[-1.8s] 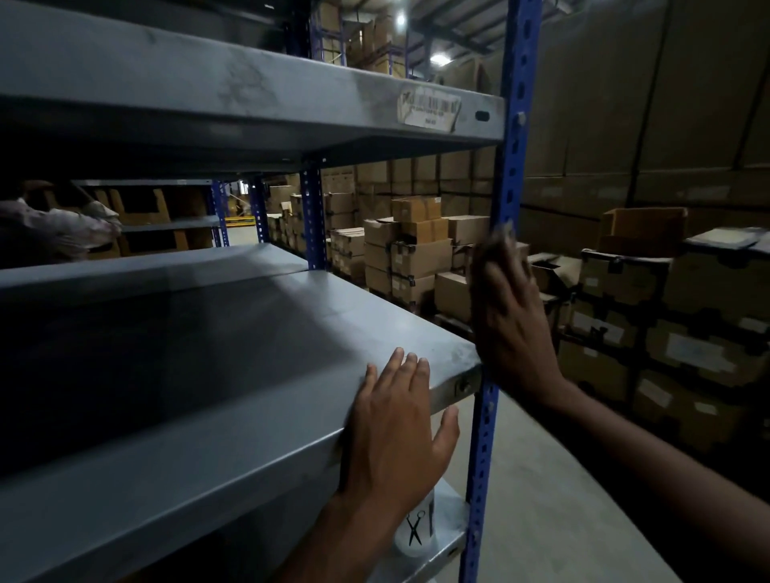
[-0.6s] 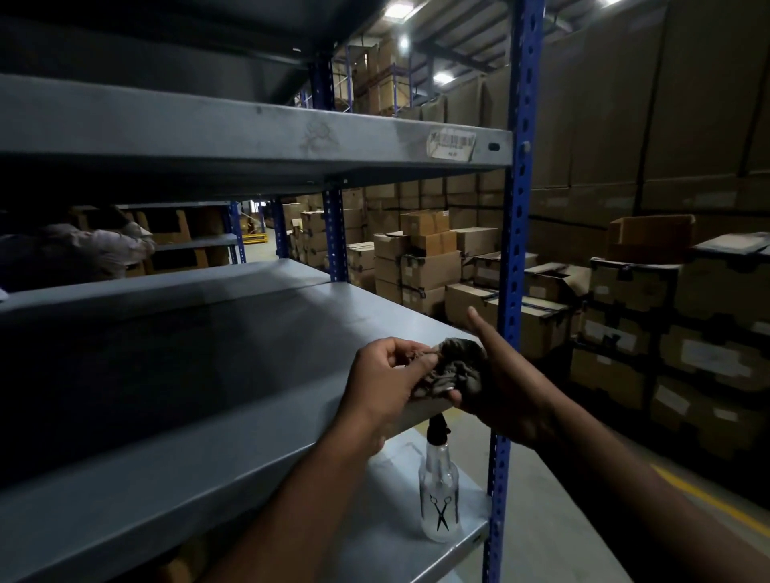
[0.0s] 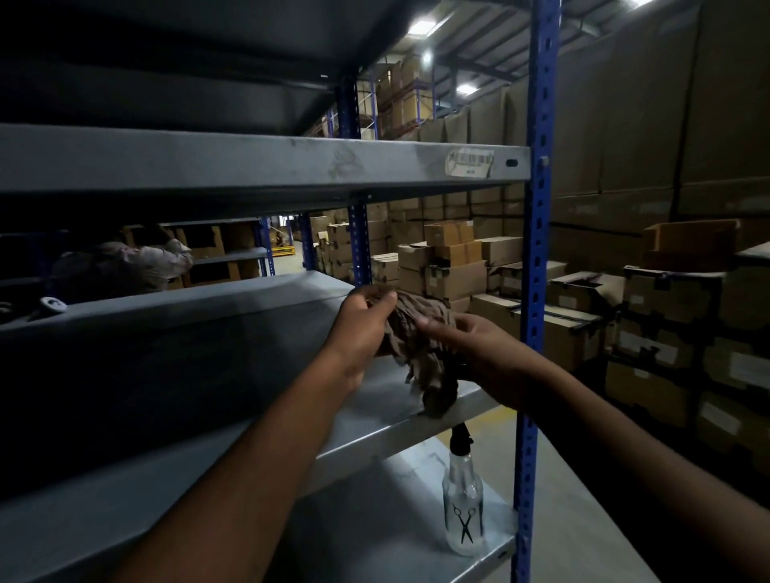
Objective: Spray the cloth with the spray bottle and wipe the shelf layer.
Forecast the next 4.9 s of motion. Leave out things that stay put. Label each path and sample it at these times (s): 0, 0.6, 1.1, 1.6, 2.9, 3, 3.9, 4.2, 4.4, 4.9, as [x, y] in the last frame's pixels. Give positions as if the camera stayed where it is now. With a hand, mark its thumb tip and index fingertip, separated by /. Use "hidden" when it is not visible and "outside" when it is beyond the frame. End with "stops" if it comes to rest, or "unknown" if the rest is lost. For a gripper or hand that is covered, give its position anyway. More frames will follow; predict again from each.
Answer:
brown cleaning cloth: [421, 343] [411, 334] [408, 328] [390, 303] [364, 295] [366, 312] [387, 386] [389, 385] [386, 347] [405, 356]
left hand: [393, 289]/[398, 290] [395, 306]/[404, 287] [382, 314]/[383, 262] [351, 263]/[353, 238] [325, 263]/[329, 252] [329, 273]/[325, 270] [356, 388]/[347, 383] [349, 378]/[347, 377] [339, 317]/[338, 317] [370, 384]/[372, 375]
right hand: [421, 320]/[414, 330] [396, 327]/[395, 304] [420, 291]/[393, 301] [402, 267]/[401, 282] [401, 236]/[393, 239] [402, 255]/[391, 253] [409, 360]/[386, 358] [412, 344]/[402, 352] [413, 302]/[399, 297] [443, 352]/[432, 353]

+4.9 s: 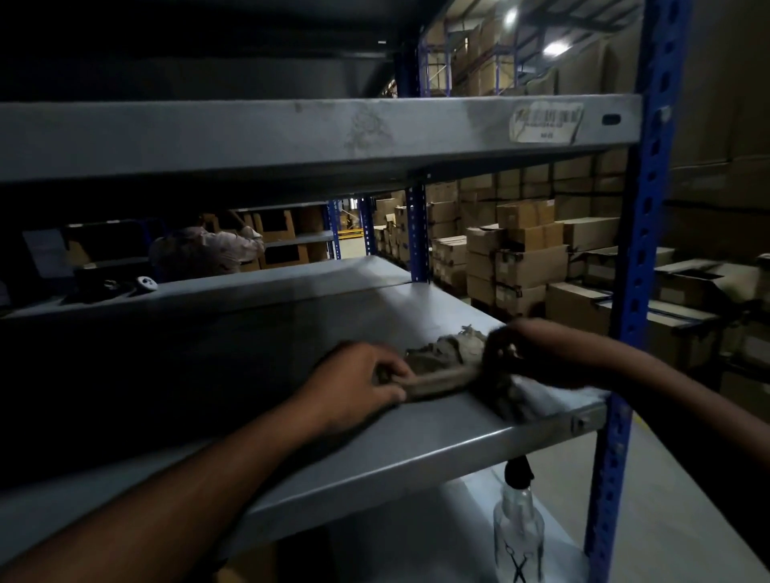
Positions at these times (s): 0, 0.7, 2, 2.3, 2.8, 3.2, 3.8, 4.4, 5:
brown cleaning cloth: [451, 367] [430, 379] [476, 364] [511, 353] [357, 374] [60, 464] [501, 383] [356, 405] outside
left hand: [407, 397]/[410, 387] [410, 365]/[397, 368] [355, 390]/[347, 374] [337, 413]/[323, 382] [154, 442]/[186, 418] outside/[43, 451] outside/[11, 455] outside outside
right hand: [499, 365]/[486, 365] [433, 343]/[446, 356] [456, 374]/[444, 354] [474, 367]/[489, 349] [282, 381]/[341, 379] outside [473, 404]/[473, 364] [286, 439]/[341, 417] outside

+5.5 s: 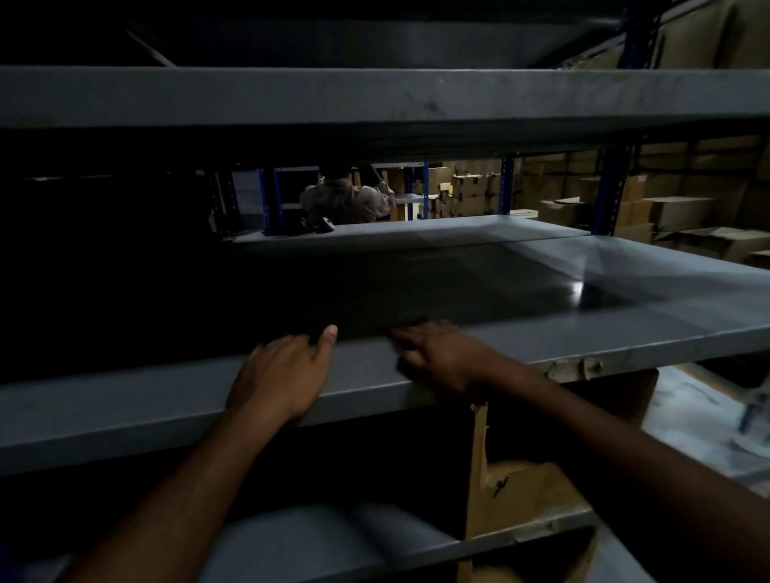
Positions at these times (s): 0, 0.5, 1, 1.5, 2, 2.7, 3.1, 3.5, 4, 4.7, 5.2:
brown cleaning cloth: [423, 340] [394, 340] [429, 333] [176, 359] [91, 397] [471, 352] [604, 317] [638, 335] outside outside [735, 414]
left hand: [333, 326]/[312, 349] [328, 327]/[314, 353] [180, 366]/[161, 360] [38, 326]/[73, 328] [34, 342]/[70, 342] [358, 346]/[336, 334] [501, 337]/[468, 325] [641, 315]/[597, 300] outside/[723, 308] outside [754, 428]/[709, 412]
right hand: [395, 357]/[392, 329] [350, 353]/[374, 346] [374, 345]/[403, 343] [90, 388]/[155, 369] [52, 446]/[69, 422] [446, 366]/[452, 359] [590, 283]/[579, 298] [639, 334]/[626, 325] outside outside [734, 414]/[734, 412]

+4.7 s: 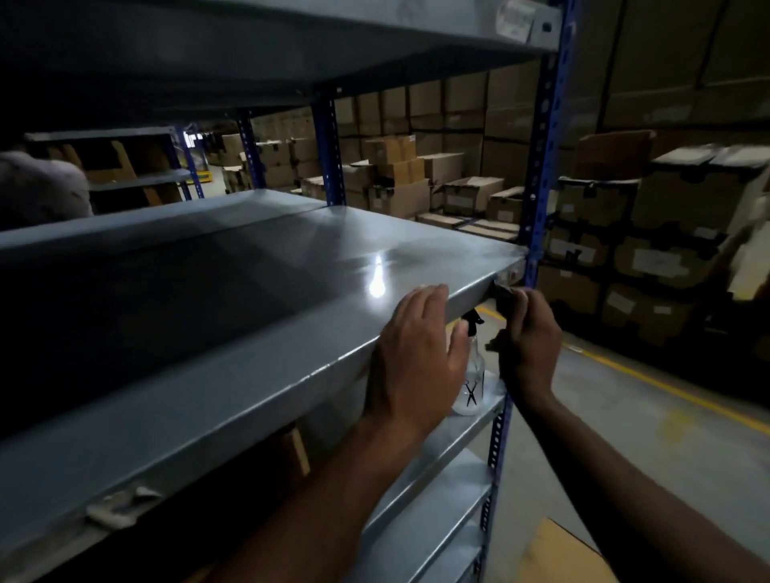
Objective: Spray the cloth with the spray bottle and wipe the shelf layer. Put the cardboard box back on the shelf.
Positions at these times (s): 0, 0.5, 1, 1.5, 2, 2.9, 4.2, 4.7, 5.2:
brown cleaning cloth: [505, 307] [429, 397] [424, 412] [424, 428] stops
left hand: [462, 318]/[445, 284] [430, 428]/[404, 410] [414, 447]/[393, 434] [481, 535]/[474, 576] outside unknown
right hand: [522, 291]/[505, 297] [431, 397]/[432, 394] [413, 443]/[418, 426] [533, 539]/[551, 552] outside unknown

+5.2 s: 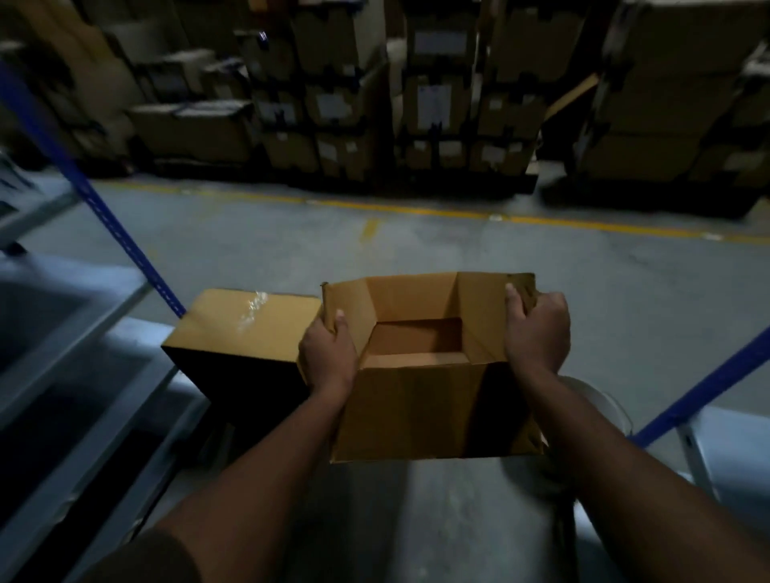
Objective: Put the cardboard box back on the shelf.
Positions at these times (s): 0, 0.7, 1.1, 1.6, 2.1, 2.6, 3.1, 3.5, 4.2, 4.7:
open-front cardboard bin box: [431, 367] [182, 240] outside hidden hidden hidden outside outside outside outside
right hand: [515, 284]/[525, 306] outside/[353, 39] unknown

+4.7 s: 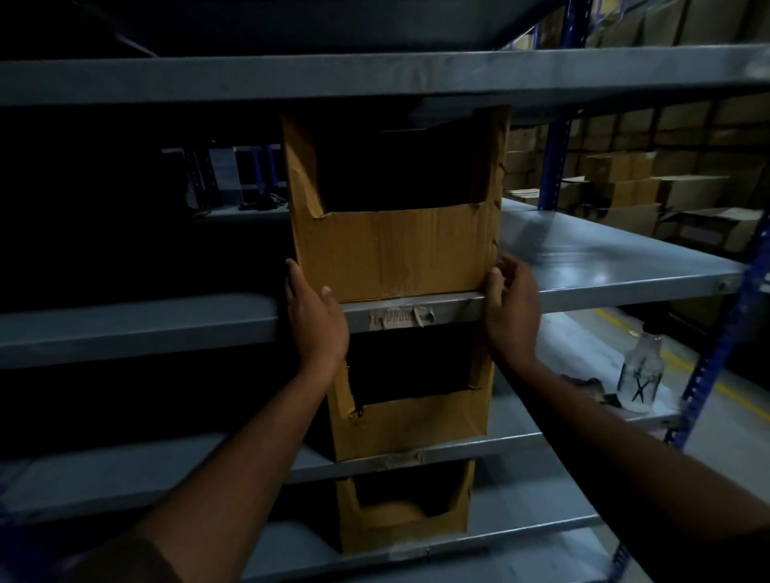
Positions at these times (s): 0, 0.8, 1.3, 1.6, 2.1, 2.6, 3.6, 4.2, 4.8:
open-front cardboard bin box with torn edge: [411, 399] [411, 406] [425, 437] [437, 479] outside outside hidden hidden hidden
left hand: [323, 286]/[291, 261] [337, 369]/[331, 391] [337, 414]/[330, 431] [331, 460]/[318, 491] outside unknown
right hand: [496, 270]/[499, 263] [474, 358]/[491, 351] [509, 396]/[512, 405] [550, 445]/[561, 464] outside unknown

